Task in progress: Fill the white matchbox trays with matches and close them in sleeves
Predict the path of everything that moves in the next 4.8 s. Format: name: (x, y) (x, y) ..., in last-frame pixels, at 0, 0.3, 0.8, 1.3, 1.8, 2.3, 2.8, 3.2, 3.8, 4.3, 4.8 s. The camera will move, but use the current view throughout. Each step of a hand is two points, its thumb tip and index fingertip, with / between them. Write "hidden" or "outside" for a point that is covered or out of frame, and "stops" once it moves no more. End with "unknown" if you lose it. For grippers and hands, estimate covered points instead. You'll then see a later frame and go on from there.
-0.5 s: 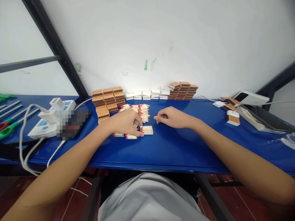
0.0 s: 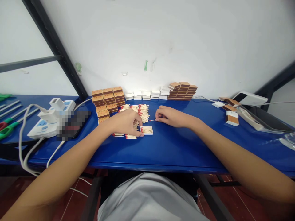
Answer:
pinch of red-tipped matches: (153, 120) (147, 113) hidden hidden hidden hidden hidden hidden hidden hidden hidden
pinch of red-tipped matches: hidden hidden hidden (148, 114) (151, 116) (150, 120) (149, 117) hidden hidden hidden hidden
right hand: (157, 119)/(158, 120) (150, 113)/(152, 114) (148, 115)/(149, 116) (150, 114)/(151, 116) (155, 116)/(156, 118) (154, 121)/(156, 123) (153, 117)/(153, 117) (151, 114)/(152, 116) (148, 117)/(149, 120) (148, 119)/(150, 121) (151, 117)/(152, 119)

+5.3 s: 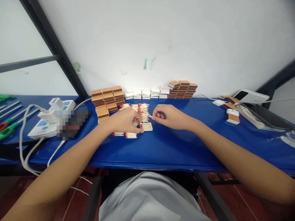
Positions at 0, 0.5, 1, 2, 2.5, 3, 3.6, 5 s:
pinch of red-tipped matches: (149, 117) (147, 122) (146, 123) hidden hidden hidden hidden hidden
pinch of red-tipped matches: hidden hidden hidden (148, 119) (154, 118) (158, 114) (147, 126) (146, 125)
right hand: (153, 118)/(155, 119) (150, 123)/(152, 124) (151, 122)/(151, 123) (149, 120)/(152, 121) (158, 120)/(161, 121) (162, 117)/(165, 117) (150, 127)/(153, 128) (148, 125)/(151, 127)

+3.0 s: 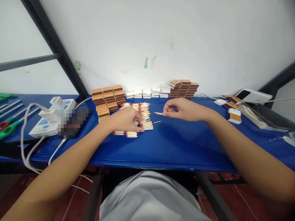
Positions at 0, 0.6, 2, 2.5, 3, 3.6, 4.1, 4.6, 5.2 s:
pinch of red-tipped matches: (159, 114) (148, 125) (146, 125) hidden hidden hidden hidden hidden hidden
pinch of red-tipped matches: hidden hidden hidden hidden hidden (148, 119) (158, 122) (155, 123) (157, 128)
left hand: (143, 130)/(139, 126) (144, 132)/(141, 127) (143, 132)/(141, 127) (143, 132)/(137, 128) (141, 137)/(139, 130) (142, 136)/(140, 130) (142, 136)/(140, 130) (142, 133)/(140, 128) (141, 133)/(139, 128)
right hand: (162, 116)/(166, 116) (151, 126)/(154, 127) (149, 124)/(151, 126) (148, 127)/(146, 128) (153, 122)/(156, 122) (151, 119)/(153, 121) (160, 122)/(163, 123) (156, 121)/(158, 123) (158, 128)/(161, 129)

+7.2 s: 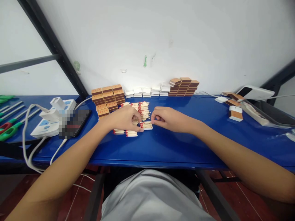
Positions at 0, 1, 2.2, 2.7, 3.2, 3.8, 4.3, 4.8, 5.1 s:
white matchbox tray filled with matches: (146, 125) (147, 127) (148, 122) (148, 122) (148, 119) (149, 115) (150, 115) (151, 110) (151, 110)
brown matchbox sleeve: (175, 80) (175, 80) (175, 78) (176, 77) (169, 112) (163, 113) (162, 112) (160, 107) (154, 108)
left hand: (142, 131)/(139, 125) (143, 133)/(141, 127) (145, 128)/(144, 122) (145, 128)/(143, 121) (145, 123)/(142, 120) (146, 120)/(142, 119) (147, 119)/(145, 116) (150, 116)/(147, 110) (153, 118)/(147, 108)
right hand: (152, 122)/(155, 123) (152, 118)/(154, 119) (172, 84)/(170, 81) (172, 81)/(172, 81) (165, 117)/(167, 113) (163, 120)/(163, 114) (163, 119)/(161, 111) (161, 108)/(157, 101) (157, 110)/(151, 98)

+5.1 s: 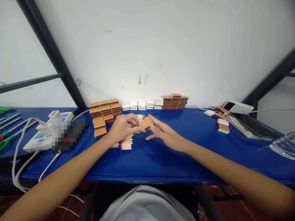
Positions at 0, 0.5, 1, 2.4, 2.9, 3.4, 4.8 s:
brown matchbox sleeve: (146, 123) (143, 123) (110, 115) (106, 106) (107, 105) (103, 103) (103, 103)
white matchbox tray: hidden hidden hidden hidden hidden (141, 104) (148, 138)
left hand: (146, 132)/(141, 122) (141, 127)/(140, 121) (109, 117)/(103, 118) (114, 108)/(111, 102) (115, 107)/(112, 101) (126, 113)/(126, 114) (118, 112)/(118, 113)
right hand: (150, 125)/(145, 112) (152, 123)/(145, 115) (154, 122)/(149, 122) (153, 124)/(149, 128) (152, 124)/(151, 128) (141, 105)/(142, 105) (134, 112)/(133, 111)

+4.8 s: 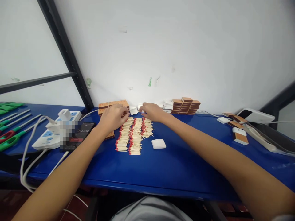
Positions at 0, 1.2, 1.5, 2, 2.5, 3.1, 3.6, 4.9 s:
white matchbox tray: (159, 144) (159, 144) (159, 144) (159, 145) (159, 144) (158, 144) (150, 141) (150, 135)
pinch of red-tipped matches: hidden hidden hidden hidden (151, 118) (159, 139) (151, 135) (149, 132)
left hand: (128, 114)/(127, 115) (156, 146)/(152, 136) (158, 153)/(155, 140) (157, 149)/(156, 142) (156, 149)/(155, 141) (156, 149)/(153, 142) (146, 144)/(145, 139) (146, 138)/(143, 134)
right hand: (143, 114)/(141, 113) (156, 116)/(156, 116) (154, 118)/(154, 120) (152, 117)/(154, 120) (153, 118)/(155, 121) (164, 139)/(166, 142) (156, 132)/(157, 134) (158, 132)/(159, 134)

